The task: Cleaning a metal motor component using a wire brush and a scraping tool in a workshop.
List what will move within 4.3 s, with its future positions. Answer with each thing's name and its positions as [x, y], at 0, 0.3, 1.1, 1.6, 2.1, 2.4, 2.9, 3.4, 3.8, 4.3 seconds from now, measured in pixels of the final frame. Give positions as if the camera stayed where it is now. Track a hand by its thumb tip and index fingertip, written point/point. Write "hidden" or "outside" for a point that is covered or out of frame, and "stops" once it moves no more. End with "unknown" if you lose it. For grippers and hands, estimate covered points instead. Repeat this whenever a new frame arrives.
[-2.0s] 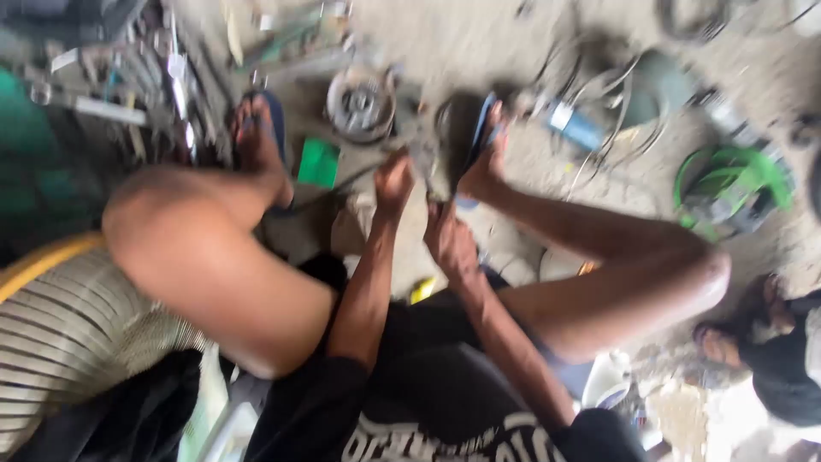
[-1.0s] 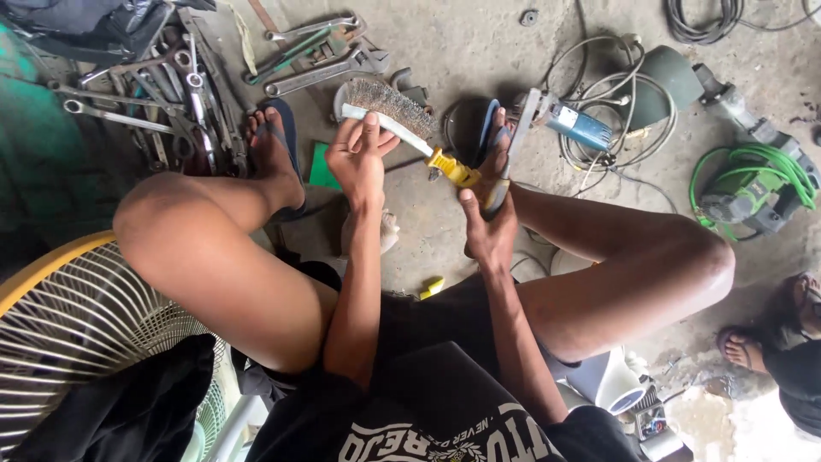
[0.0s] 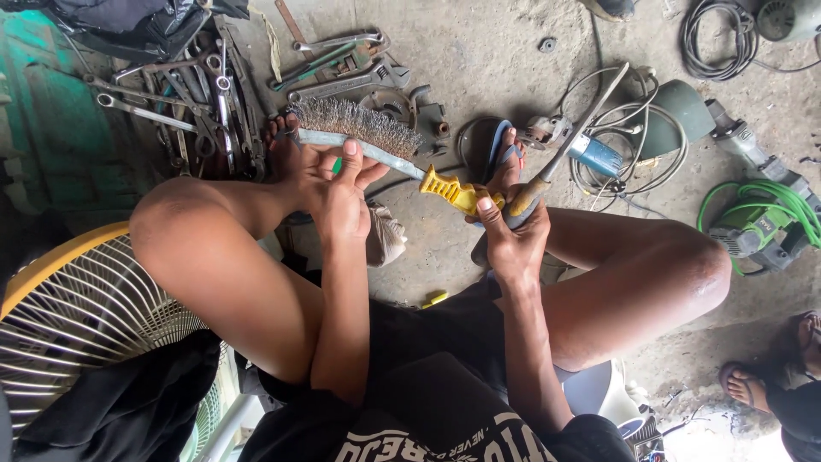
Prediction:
wire brush with yellow handle: [399, 162] [402, 164] [324, 147] [343, 155] [343, 140] [361, 141] [451, 156] [411, 139] [408, 133] [440, 133]
scraper with wooden handle: [566, 148] [563, 146] [464, 106] [365, 41] [315, 41] [338, 54] stops
round metal motor end cover: [386, 112] [386, 112] [386, 112] [386, 112] [386, 112] [386, 112] [386, 112] [388, 132] [392, 130] [388, 118]
left hand: [348, 140]/[339, 148] [353, 146]/[339, 140] [286, 143]/[265, 136] [316, 137]/[315, 143] [312, 126]/[317, 135] [332, 126]/[330, 140] [376, 112]/[333, 92] [393, 134]/[369, 91] [394, 140]/[370, 102] [377, 123]/[361, 106]
right hand: [482, 198]/[504, 201] [487, 201]/[510, 204] [448, 141]/[464, 145] [385, 69]/[393, 52] [341, 43]/[337, 24] [390, 118]/[396, 122] [451, 191]/[460, 188] [420, 177]/[419, 165] [416, 170]/[415, 150] [461, 171]/[455, 160]

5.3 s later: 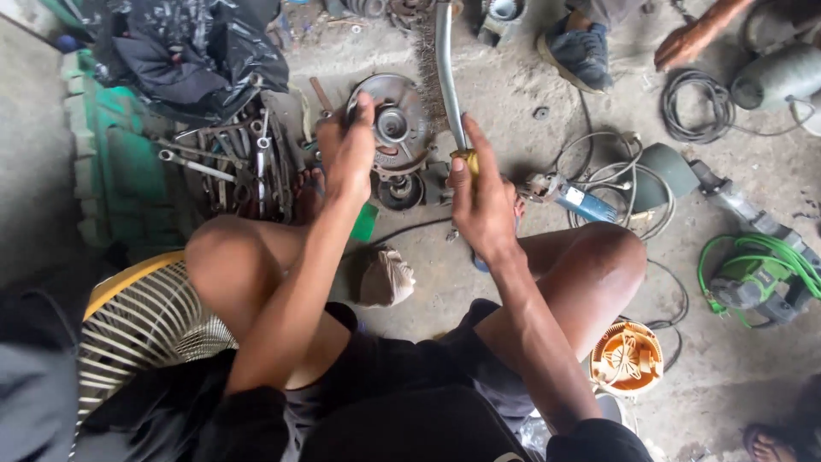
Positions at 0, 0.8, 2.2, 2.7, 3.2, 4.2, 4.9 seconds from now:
wire brush with yellow handle: [453, 113] [403, 134] [406, 187] [501, 129] [544, 127] [446, 164] [400, 151]
round metal motor end cover: [390, 123] [354, 129] [307, 118] [430, 167] [457, 185] [386, 138] [359, 135]
left hand: [366, 104]/[380, 111] [325, 109]/[338, 108] [281, 116]/[280, 107] [397, 164]/[393, 124] [467, 176]/[446, 171] [345, 127]/[357, 127] [316, 125]/[329, 126]
right hand: [457, 168]/[466, 124] [417, 188]/[416, 143] [425, 230]/[415, 188] [462, 181]/[514, 134] [548, 178]/[562, 140] [487, 232]/[458, 201] [445, 208]/[411, 173]

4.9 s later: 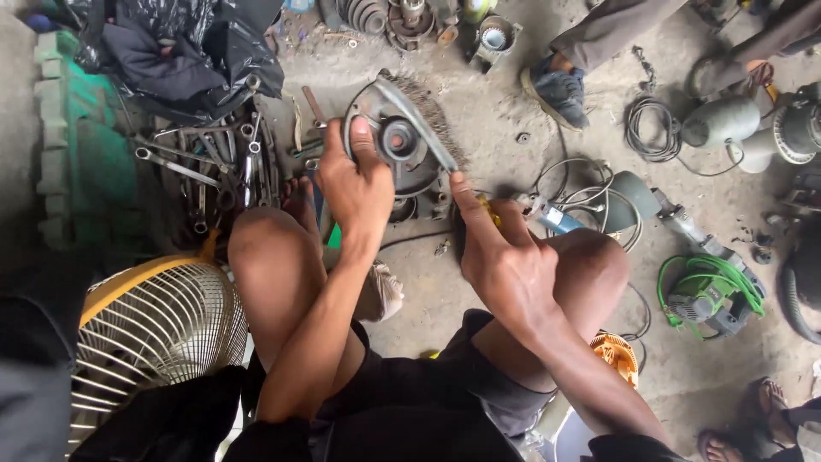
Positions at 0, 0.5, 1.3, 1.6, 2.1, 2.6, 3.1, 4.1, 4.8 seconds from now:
wire brush with yellow handle: [443, 155] [460, 174] [456, 164] [467, 193] [462, 167] [462, 170] [465, 172] [472, 186] [479, 190]
round metal motor end cover: [396, 137] [392, 138] [403, 154] [395, 147] [414, 150] [413, 157] stops
left hand: [359, 123]/[367, 126] [357, 118]/[364, 124] [368, 136]/[370, 139] [363, 134]/[367, 138] [375, 135]/[376, 141] [385, 138]/[387, 149] [385, 146]/[381, 148] [378, 142]/[383, 146] [384, 140]/[388, 149]
right hand: [481, 214]/[453, 177] [499, 233]/[466, 196] [494, 221]/[466, 191] [501, 243]/[469, 208] [501, 237]/[485, 190] [504, 235]/[485, 188] [506, 239]/[488, 194] [516, 248]/[497, 202] [520, 253]/[498, 206]

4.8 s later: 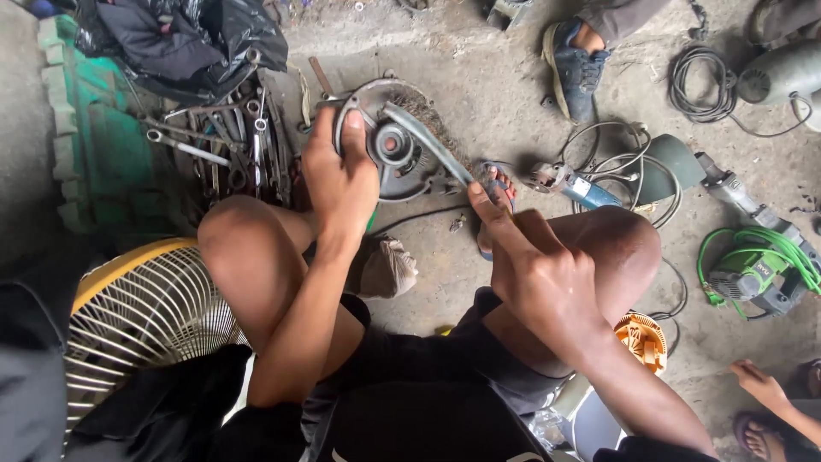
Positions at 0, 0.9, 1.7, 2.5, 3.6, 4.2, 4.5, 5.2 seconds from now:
wire brush with yellow handle: [458, 171] [469, 169] [544, 157] [479, 138] [467, 163] [465, 168] [460, 174] [511, 162]
round metal motor end cover: [389, 141] [396, 143] [377, 156] [422, 176] [406, 163] [410, 172] [397, 167] [392, 163]
left hand: [353, 124]/[360, 132] [360, 131]/[346, 126] [345, 127]/[355, 134] [391, 145]/[396, 147] [386, 139]/[391, 141] [384, 150]/[386, 142] [375, 146]/[377, 139] [370, 134]/[376, 140]
right hand: [506, 236]/[478, 187] [514, 238]/[492, 184] [542, 203]/[555, 161] [475, 191]/[496, 178] [458, 198]/[488, 199] [450, 207]/[479, 204] [455, 211]/[479, 210] [500, 207]/[506, 201]

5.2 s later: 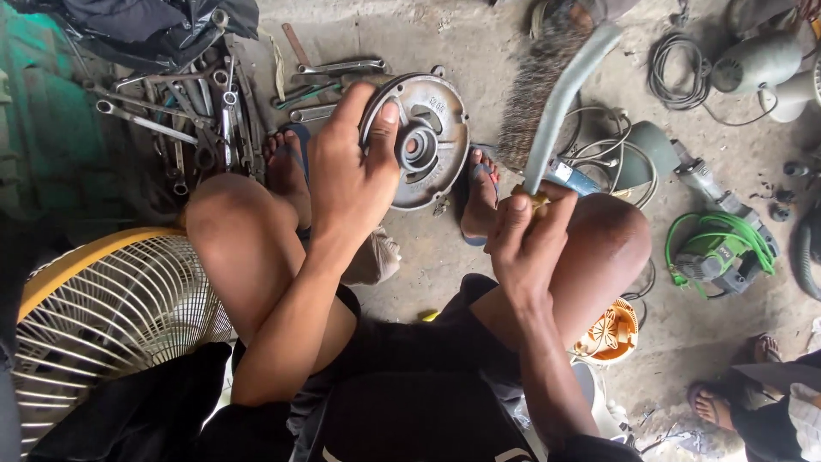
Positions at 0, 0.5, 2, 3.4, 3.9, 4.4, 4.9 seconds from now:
wire brush with yellow handle: [539, 148] [521, 160] [547, 147] [519, 129] [493, 165] [501, 137] [514, 126]
round metal motor end cover: [414, 142] [429, 126] [443, 164] [444, 125] [427, 132] [431, 138] [440, 141]
left hand: [392, 105]/[396, 113] [425, 140]/[419, 114] [396, 96]/[461, 80] [435, 146]/[422, 136] [426, 163]/[426, 128] [424, 173]/[421, 135] [431, 186]/[423, 144]
right hand: [524, 198]/[528, 191] [517, 207]/[522, 194] [474, 195]/[513, 188] [488, 192]/[509, 186] [466, 215]/[488, 208] [463, 194]/[509, 178] [470, 192]/[502, 187]

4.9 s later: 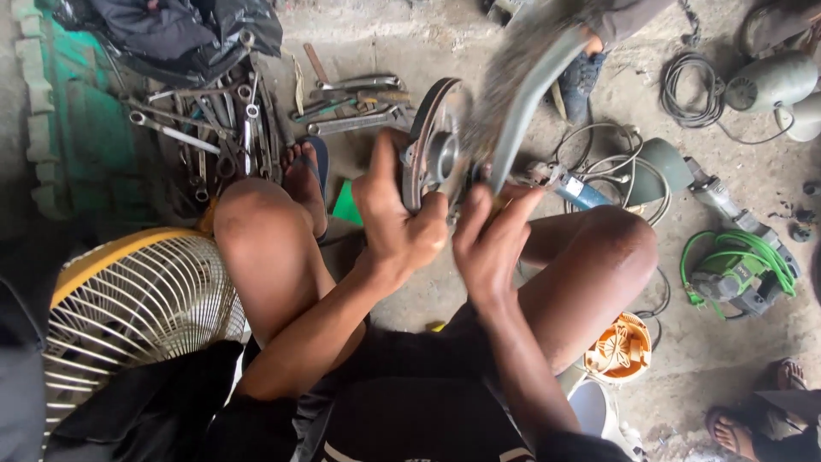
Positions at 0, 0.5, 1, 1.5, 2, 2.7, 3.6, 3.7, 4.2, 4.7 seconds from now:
wire brush with yellow handle: [509, 139] [475, 188] [524, 164] [507, 211] [507, 216] [473, 246] [475, 250] [501, 224] [510, 126] [497, 115]
round metal motor end cover: [437, 151] [413, 148] [423, 145] [415, 142] [412, 154] [392, 139] [400, 147] [396, 141] [355, 135] [357, 147]
left hand: [430, 192]/[422, 153] [418, 190]/[410, 150] [414, 181]/[406, 144] [403, 192]/[400, 166] [383, 181]/[386, 146] [370, 176]/[373, 128] [376, 172]/[385, 140] [375, 168]/[383, 128] [347, 126]/[336, 131] [339, 149]/[349, 100]
right hand: [469, 200]/[499, 196] [457, 224]/[495, 216] [497, 217]/[506, 210] [509, 251]/[528, 237] [528, 264]/[534, 257] [502, 287]/[509, 288] [506, 290]/[511, 276] [518, 274]/[525, 268] [544, 117]/[551, 82] [504, 104]/[556, 78]

